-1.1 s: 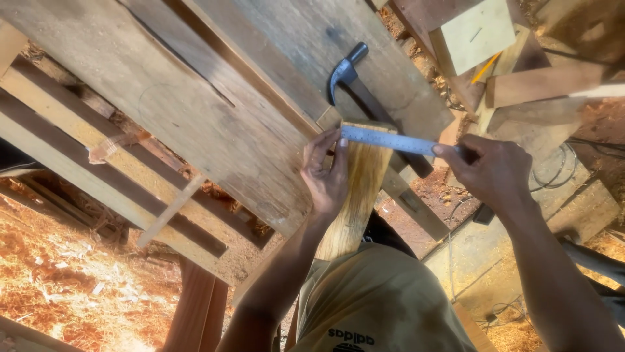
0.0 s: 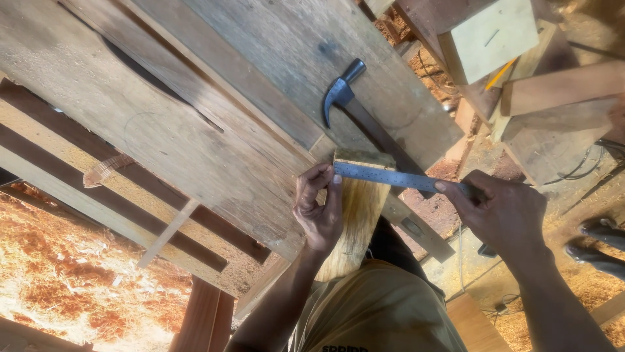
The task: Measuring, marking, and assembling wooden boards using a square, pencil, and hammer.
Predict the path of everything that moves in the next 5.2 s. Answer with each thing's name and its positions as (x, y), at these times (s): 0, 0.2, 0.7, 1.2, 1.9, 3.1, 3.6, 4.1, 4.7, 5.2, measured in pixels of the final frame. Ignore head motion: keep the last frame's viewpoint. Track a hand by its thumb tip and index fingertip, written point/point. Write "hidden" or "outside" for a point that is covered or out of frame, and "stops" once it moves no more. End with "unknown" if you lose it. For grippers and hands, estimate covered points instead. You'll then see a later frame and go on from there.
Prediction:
short yellowish wooden board: (353, 213) (352, 214) (352, 228) (345, 237) (294, 256) (297, 187) (302, 204) (274, 180) (260, 177) (253, 175)
metal try square: (408, 181) (409, 179) (483, 178) (537, 132) (590, 87) (582, 165) stops
left hand: (335, 177)/(336, 173) (335, 177)/(336, 172) (333, 183)/(314, 166) (341, 251)/(323, 259) (315, 255)/(284, 265) (323, 178)/(273, 189) (351, 254)/(315, 235) (332, 227)/(285, 191) (326, 222)/(275, 182) (316, 219)/(267, 179)
right hand: (439, 184)/(472, 202) (439, 182)/(470, 201) (512, 208)/(509, 201) (553, 125)/(580, 125) (558, 125)/(595, 103) (375, 237)/(346, 232) (366, 232)/(339, 217) (344, 216)/(313, 198) (330, 221)/(301, 199) (324, 221)/(294, 195)

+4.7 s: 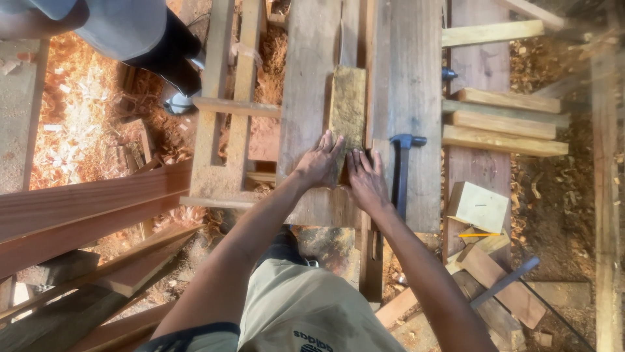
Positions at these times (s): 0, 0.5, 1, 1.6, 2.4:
short yellowish wooden board: (347, 122) (346, 117) (344, 113) (345, 107) (346, 104)
left hand: (333, 192)/(344, 136) (333, 183)/(342, 130) (331, 180)/(342, 127) (331, 177)/(341, 122) (331, 171)/(342, 117)
right hand: (342, 189)/(349, 155) (340, 184)/(349, 149) (338, 179)/(348, 144) (338, 174)/(348, 139) (338, 168)/(348, 134)

